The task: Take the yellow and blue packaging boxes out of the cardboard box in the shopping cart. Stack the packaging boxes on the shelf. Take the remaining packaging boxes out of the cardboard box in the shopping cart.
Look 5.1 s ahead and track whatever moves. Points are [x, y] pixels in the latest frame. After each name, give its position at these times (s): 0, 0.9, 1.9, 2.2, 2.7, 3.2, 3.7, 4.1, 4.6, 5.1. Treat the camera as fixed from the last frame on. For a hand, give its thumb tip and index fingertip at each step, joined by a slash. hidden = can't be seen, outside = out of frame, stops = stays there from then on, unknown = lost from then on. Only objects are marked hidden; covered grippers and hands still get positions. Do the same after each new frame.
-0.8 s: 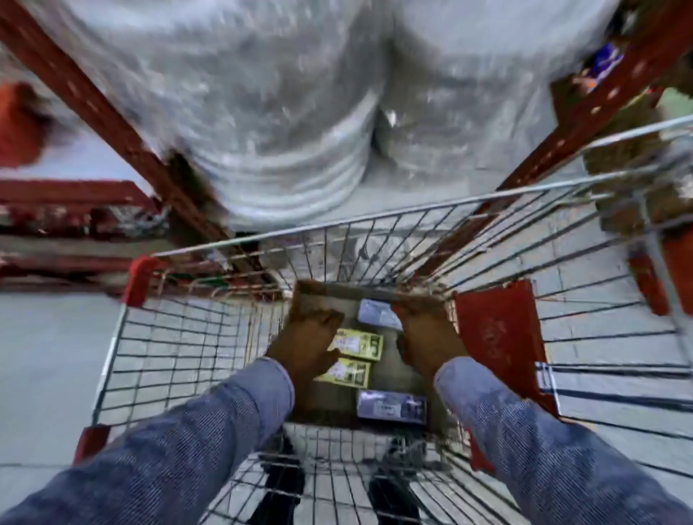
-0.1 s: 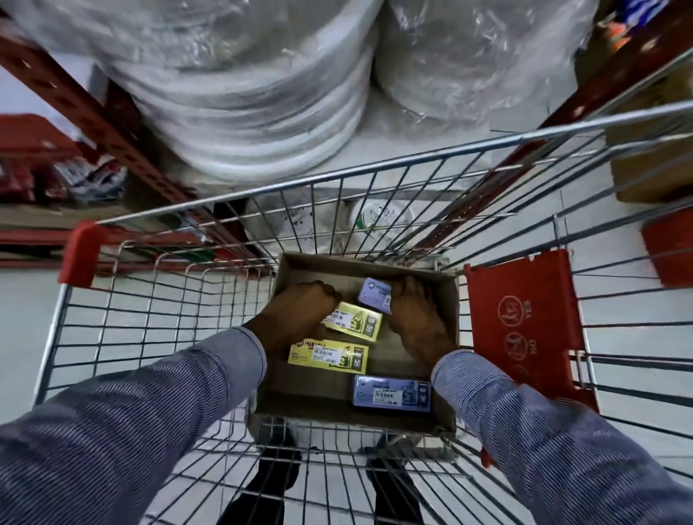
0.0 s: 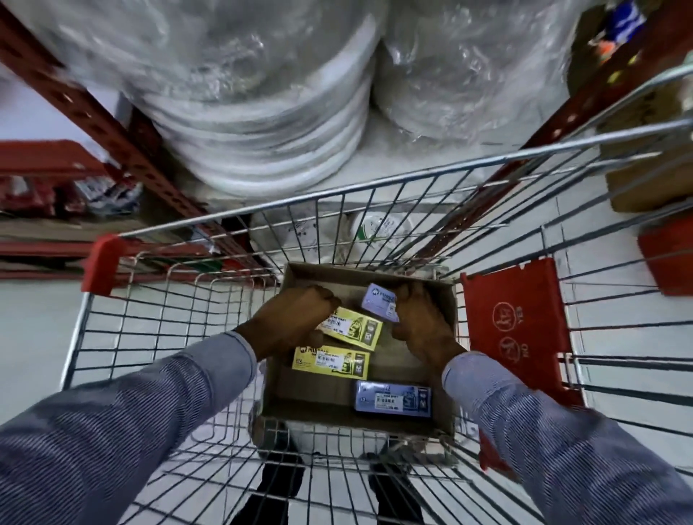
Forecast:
yellow packaging box: [330, 362] [330, 362] [330, 362] [330, 362] [330, 362] [330, 362] [330, 362] [342, 362] [319, 299] hidden
blue packaging box: [393, 399] [393, 399] [393, 399] [393, 399] [393, 399] [393, 399] [393, 399] [380, 396] [396, 343] hidden

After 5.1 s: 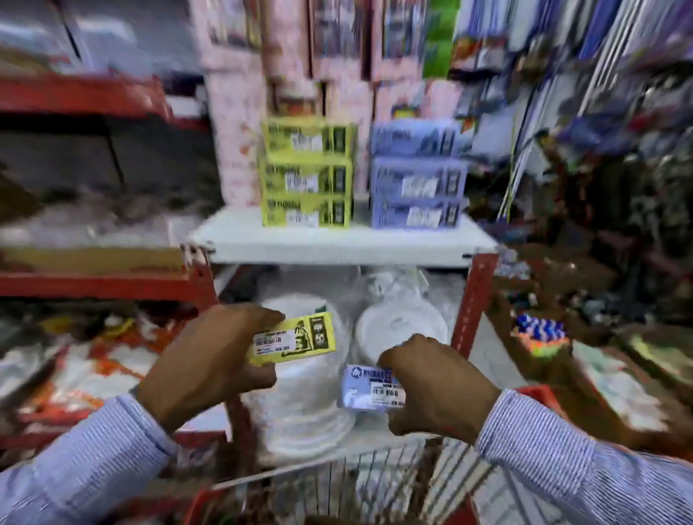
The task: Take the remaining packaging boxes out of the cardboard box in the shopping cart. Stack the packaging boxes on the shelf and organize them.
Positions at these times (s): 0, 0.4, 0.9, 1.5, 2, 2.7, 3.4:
yellow packaging box: [290, 339] [280, 150] [303, 126] [306, 134] [303, 138] [301, 144] [301, 144]
blue packaging box: [378, 390] [428, 183] [413, 132] [418, 134] [418, 134] [414, 140] [419, 143]
left hand: [277, 376]/[284, 323] [259, 198]/[263, 126] [297, 148]/[307, 104] [294, 157]/[303, 108] [283, 160]/[294, 108] [391, 157]/[394, 94] [398, 163]/[401, 113]
right hand: [388, 422]/[390, 382] [432, 228]/[449, 187] [426, 151]/[421, 134] [339, 167]/[315, 108] [336, 167]/[303, 110] [416, 157]/[428, 99] [425, 154]/[439, 99]

